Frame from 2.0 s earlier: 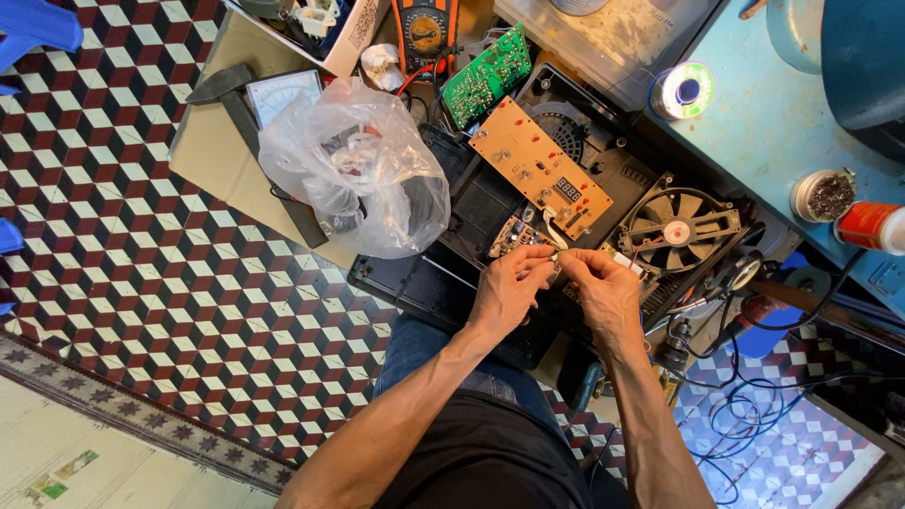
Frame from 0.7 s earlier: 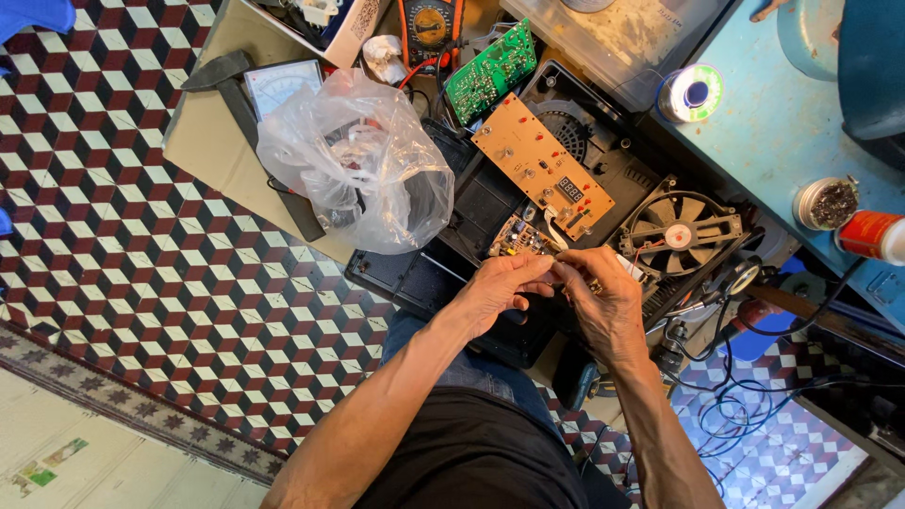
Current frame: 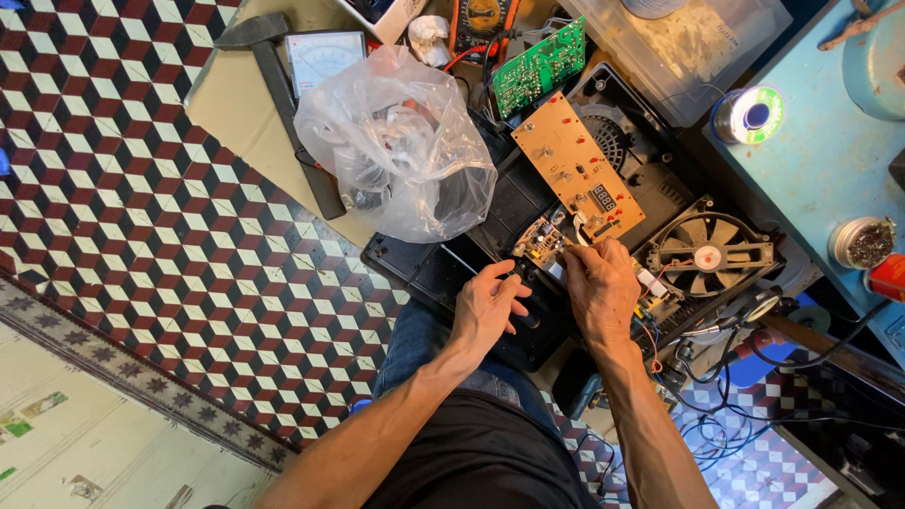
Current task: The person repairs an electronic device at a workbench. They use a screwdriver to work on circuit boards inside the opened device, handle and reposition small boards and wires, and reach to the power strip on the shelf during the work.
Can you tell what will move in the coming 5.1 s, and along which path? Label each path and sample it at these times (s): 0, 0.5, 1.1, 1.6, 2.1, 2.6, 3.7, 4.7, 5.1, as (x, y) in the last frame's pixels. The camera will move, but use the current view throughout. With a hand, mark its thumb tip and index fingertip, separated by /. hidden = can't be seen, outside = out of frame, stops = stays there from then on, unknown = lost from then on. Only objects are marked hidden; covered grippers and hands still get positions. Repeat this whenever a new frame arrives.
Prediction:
left hand: (515, 278)/(513, 263) (524, 277)/(516, 257) (531, 280)/(521, 254) (530, 283)/(521, 251) (533, 288)/(516, 255) (482, 296)/(487, 277) (486, 281)/(487, 277) (885, 238)/outside (824, 233)/(904, 194)
right hand: (566, 256)/(572, 250) (566, 252)/(571, 249) (562, 252)/(570, 251) (566, 255)/(574, 256) (569, 257)/(573, 257) (687, 303)/(681, 304) (513, 334)/(531, 315) outside outside

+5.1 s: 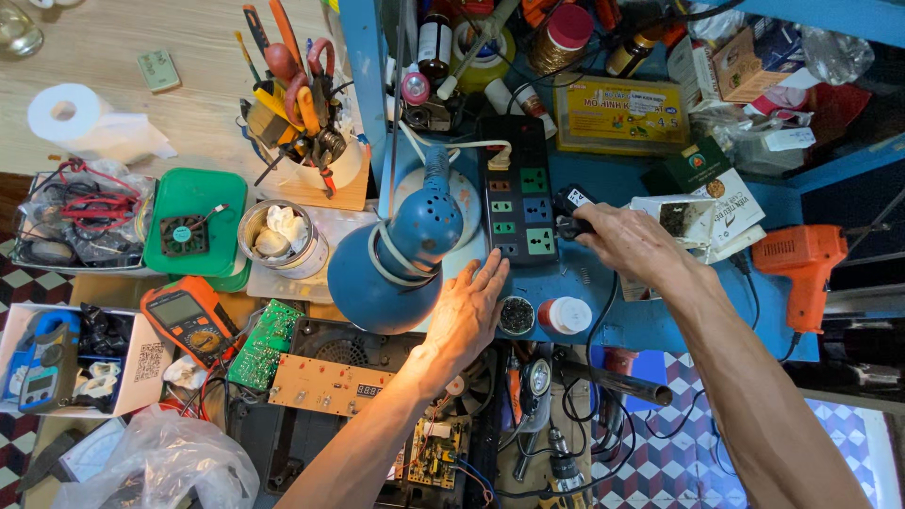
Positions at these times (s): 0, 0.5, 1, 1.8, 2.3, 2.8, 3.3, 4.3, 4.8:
black power plug: (570, 226) (563, 232) (572, 229) (568, 218) (584, 202) (574, 209) (553, 230) stops
large black cooling fan with bracket: (460, 385) (460, 385) (460, 385) (460, 385) (460, 385) (460, 385) (460, 385) (460, 385) (468, 358)
left hand: (497, 304)/(504, 260) (481, 306)/(504, 266) (509, 295)/(526, 251) (398, 472)/(409, 457) (549, 505)/(561, 478) outside (434, 477)/(436, 467) (429, 403)/(430, 397) (435, 352)/(433, 345)
right hand: (583, 242)/(582, 219) (583, 241)/(559, 227) (590, 226)/(575, 216) (600, 221)/(573, 204) (609, 210)/(604, 192) (597, 210)/(593, 190) (493, 380)/(487, 370) (512, 368)/(511, 352) (505, 372)/(514, 360)

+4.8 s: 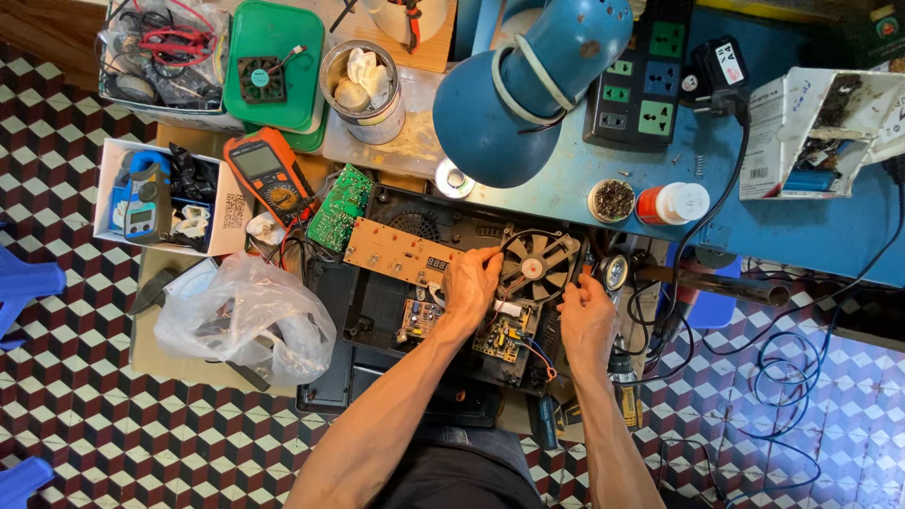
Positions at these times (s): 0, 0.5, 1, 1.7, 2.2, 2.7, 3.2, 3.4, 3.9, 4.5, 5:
black power plug: (727, 103) (727, 103) (727, 103) (727, 103) (727, 103) (726, 104) (741, 101) (719, 96) (681, 113) (652, 130) (656, 132)
large black cooling fan with bracket: (533, 267) (542, 283) (550, 277) (554, 274) (554, 284) stops
left hand: (498, 257)/(495, 250) (509, 263)/(505, 252) (510, 259)/(509, 250) (481, 274)/(489, 259) (499, 282)/(504, 263) (609, 240)/(617, 209) (598, 172)/(616, 129) (585, 184)/(610, 128) (580, 150)/(628, 97) (593, 126)/(610, 98) (599, 172)/(631, 118)
right hand: (570, 286)/(580, 276) (577, 302)/(580, 286) (585, 309)/(606, 287) (587, 302)/(604, 282) (650, 280)/(655, 265) (707, 118)/(718, 109) (720, 122)/(731, 103) (703, 121)/(714, 90) (678, 133)/(685, 102) (656, 145)/(660, 120) (654, 142)/(661, 119)

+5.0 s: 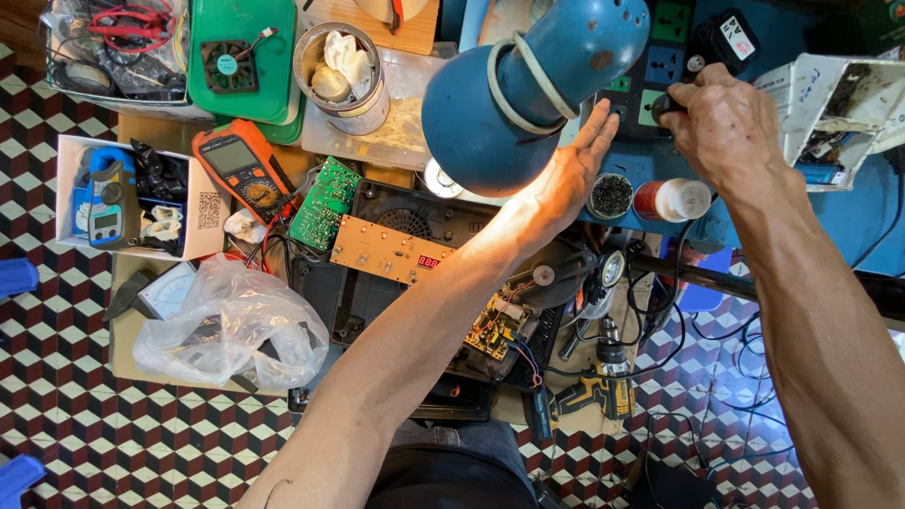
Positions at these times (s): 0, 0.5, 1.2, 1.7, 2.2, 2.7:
black power plug: (667, 106) (662, 105) (698, 115) stops
left hand: (603, 152)/(641, 89) (528, 265)/(562, 224) (330, 355)/(319, 305) (286, 348)/(245, 294) (293, 346)/(262, 291) (298, 351)/(280, 302)
right hand: (662, 116)/(671, 90) (659, 112)/(666, 86) (619, 449)/(650, 434) (404, 480)/(432, 451) (444, 476)/(452, 459) (453, 457)/(470, 441)

